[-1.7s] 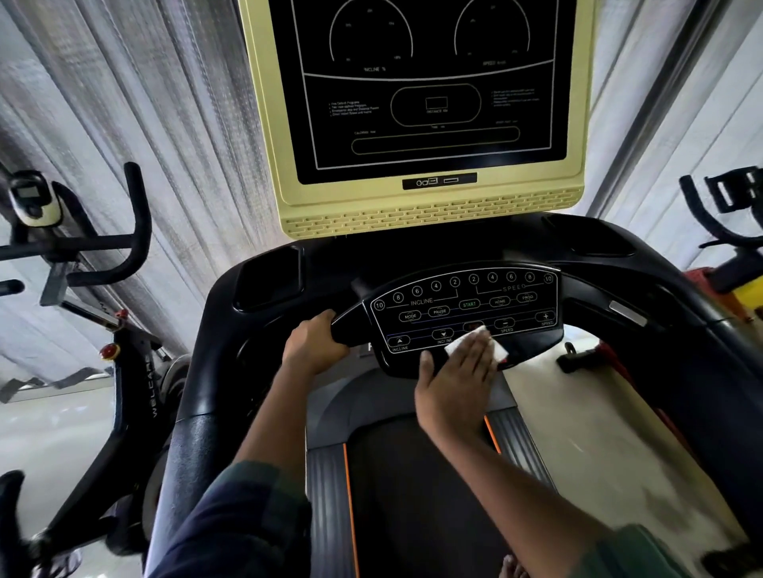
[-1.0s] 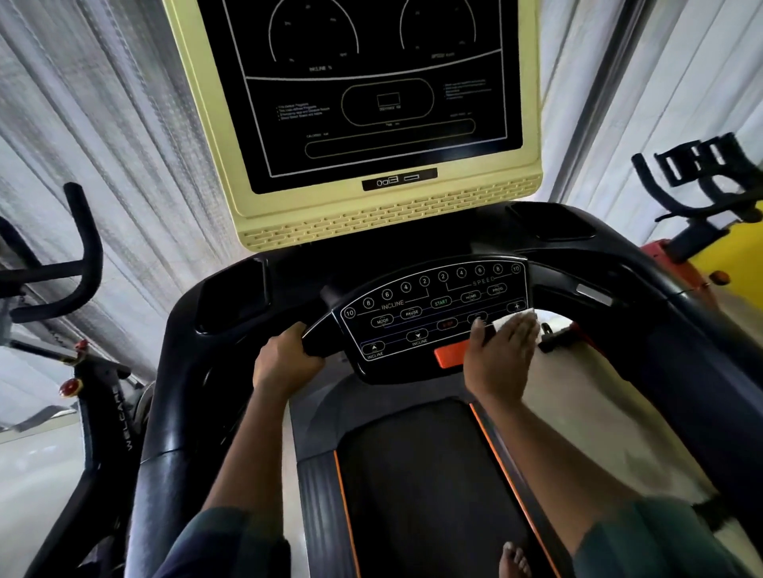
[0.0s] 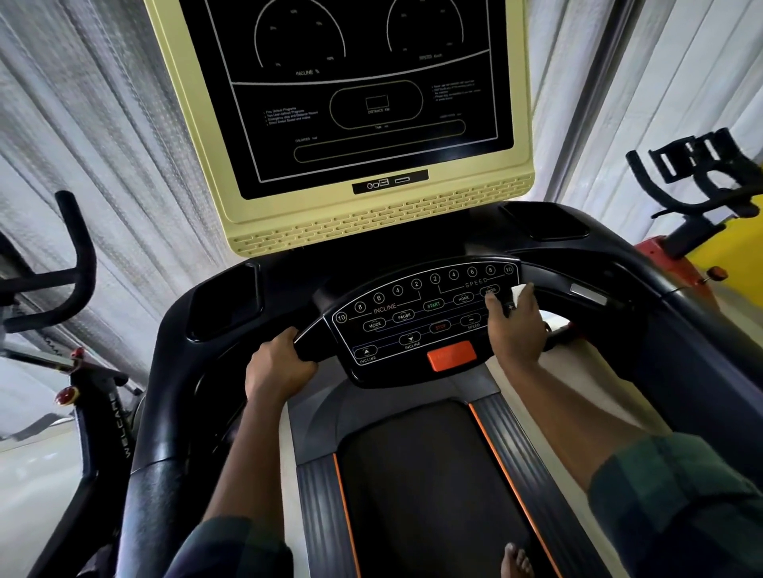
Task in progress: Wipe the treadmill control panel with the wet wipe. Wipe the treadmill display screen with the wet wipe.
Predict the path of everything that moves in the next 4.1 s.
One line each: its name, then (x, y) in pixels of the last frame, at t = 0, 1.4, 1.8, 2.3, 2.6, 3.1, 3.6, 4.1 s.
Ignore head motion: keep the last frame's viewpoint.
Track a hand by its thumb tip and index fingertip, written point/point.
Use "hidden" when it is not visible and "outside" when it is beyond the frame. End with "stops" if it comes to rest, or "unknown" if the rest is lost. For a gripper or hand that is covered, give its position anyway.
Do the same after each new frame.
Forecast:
white wet wipe: (520, 296) (363, 381) (352, 254) (298, 115) (268, 72) outside outside (186, 25)
left hand: (310, 363)/(303, 351) (318, 354)/(311, 335) (310, 232)/(319, 238) (267, 109)/(265, 101) (243, 75)/(237, 65) (153, 4)/(170, 22) (149, 20)/(175, 47) (150, 21)/(181, 38)
right hand: (491, 295)/(533, 286) (379, 373)/(380, 373) (361, 247)/(364, 256) (298, 104)/(304, 115) (251, 61)/(266, 70) outside outside (197, 54)/(165, 19)

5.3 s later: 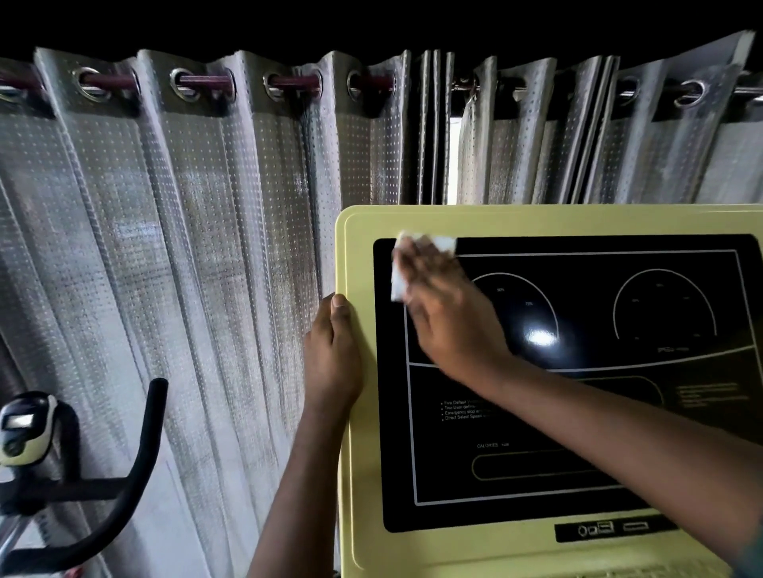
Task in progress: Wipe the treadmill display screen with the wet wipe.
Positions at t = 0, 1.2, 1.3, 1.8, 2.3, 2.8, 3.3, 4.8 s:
white wet wipe: (421, 265) (446, 252) (431, 275) (444, 282) (490, 265) (494, 277) (517, 279) (640, 237)
left hand: (336, 297)/(352, 323) (336, 297)/(353, 326) (335, 297)/(354, 321) (334, 297)/(351, 313) (336, 298)/(357, 316) (335, 298)/(356, 312) (336, 298)/(355, 315) (471, 193)/(449, 219)
right hand: (411, 288)/(401, 246) (438, 275)/(427, 233) (421, 301)/(409, 259) (446, 306)/(426, 269) (476, 288)/(473, 248) (494, 303)/(477, 266) (507, 303)/(500, 263) (629, 258)/(621, 218)

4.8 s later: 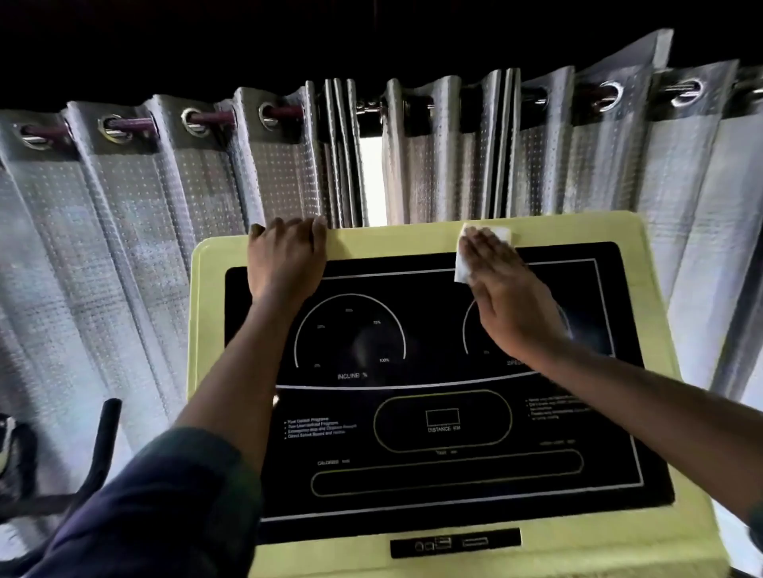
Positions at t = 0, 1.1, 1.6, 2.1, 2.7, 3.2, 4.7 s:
white wet wipe: (483, 253) (550, 289) (611, 264) (610, 280) (605, 340) (552, 366) (474, 336)
left hand: (317, 220)/(312, 243) (387, 215)/(377, 240) (385, 217)/(378, 244) (386, 218)/(377, 242) (386, 217)/(378, 245) (387, 216)/(379, 244) (263, 286)/(238, 263)
right hand: (474, 274)/(466, 235) (556, 313)/(535, 276) (603, 289)/(598, 251) (598, 303)/(602, 264) (587, 367)/(593, 325) (543, 390)/(537, 348) (469, 361)/(459, 321)

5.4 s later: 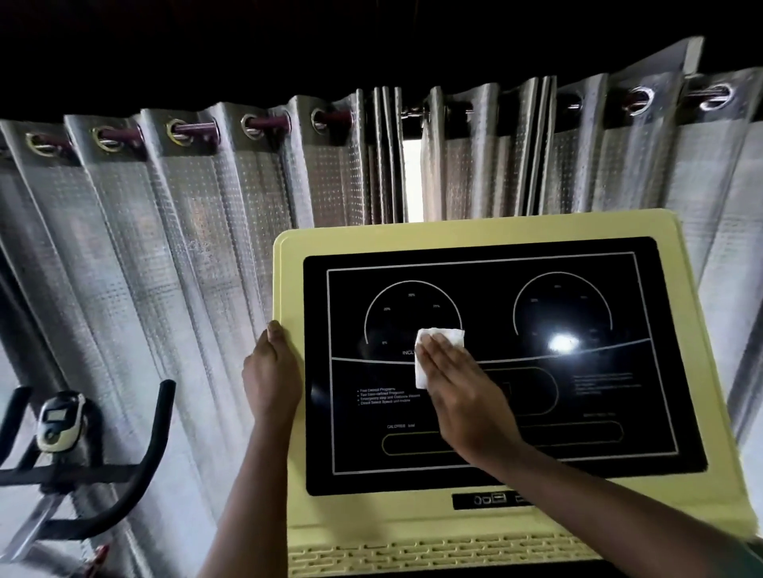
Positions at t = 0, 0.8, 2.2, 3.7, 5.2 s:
white wet wipe: (439, 356) (373, 352) (414, 313) (339, 400) (478, 358)
left hand: (268, 324)/(284, 337) (265, 352)/(285, 360) (264, 355)/(282, 361) (267, 359)/(296, 379) (266, 420)/(287, 435)
right hand: (435, 381)/(425, 345) (372, 378)/(357, 343) (394, 334)/(413, 300) (332, 425)/(326, 385) (467, 379)/(469, 341)

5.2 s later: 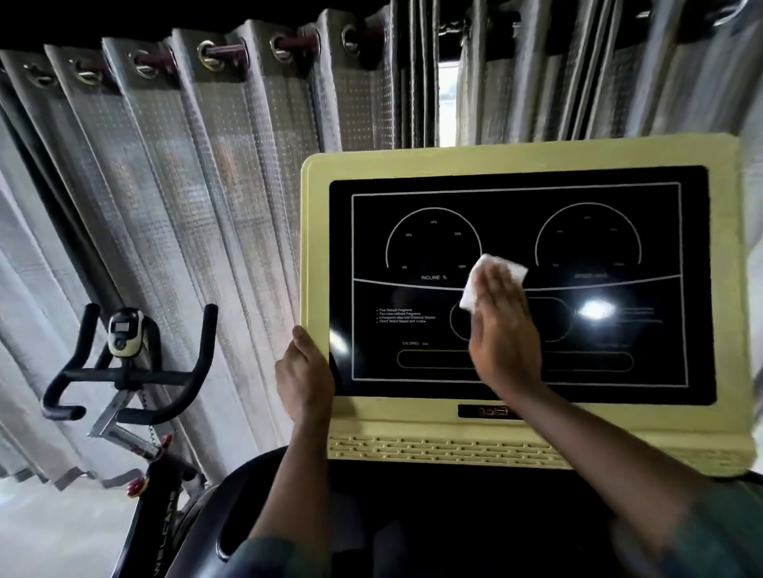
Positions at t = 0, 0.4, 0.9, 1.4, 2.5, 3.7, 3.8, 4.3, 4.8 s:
white wet wipe: (494, 285) (525, 290) (587, 276) (647, 270) (682, 369) (613, 363) (590, 381) (549, 377) (528, 375)
left hand: (293, 328)/(313, 347) (293, 328)/(312, 348) (294, 327)/(313, 350) (294, 328)/(312, 350) (296, 329)/(305, 346) (294, 346)/(305, 360) (294, 346)/(308, 361) (292, 350)/(306, 362) (293, 349)/(315, 372)
right hand: (481, 304)/(487, 268) (511, 310)/(521, 275) (569, 292)/(585, 260) (625, 284)/(648, 254) (654, 372)/(684, 351) (590, 375)/(614, 345) (564, 397)/(582, 363) (529, 395)/(542, 359) (512, 397)/(520, 359)

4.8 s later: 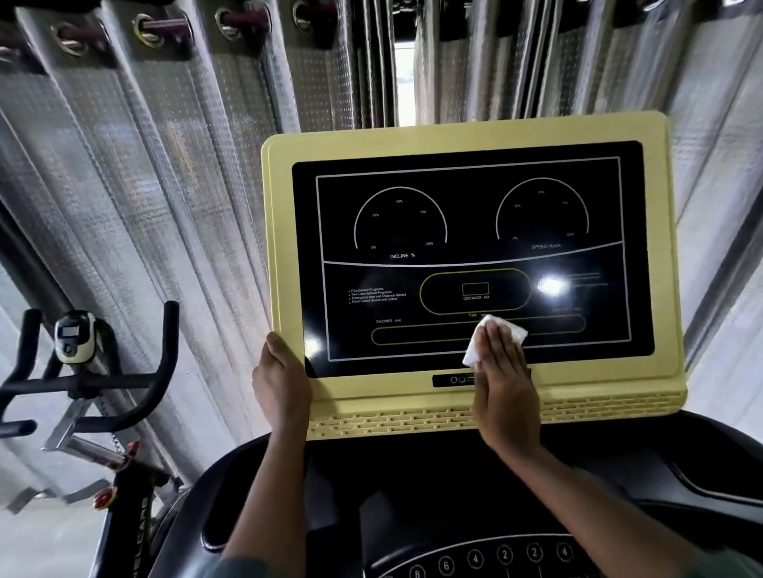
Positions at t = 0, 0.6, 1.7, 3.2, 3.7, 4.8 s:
white wet wipe: (495, 342) (527, 288) (490, 283) (405, 282) (330, 306) (285, 294)
left hand: (266, 335)/(290, 358) (266, 336)/(290, 357) (267, 335)/(278, 341) (270, 344)/(281, 342) (265, 343)/(290, 365) (272, 370)/(292, 385)
right hand: (481, 363)/(486, 327) (510, 302)/(525, 272) (473, 300)/(488, 270) (391, 304)/(400, 270) (321, 329)/(317, 295) (283, 319)/(269, 286)

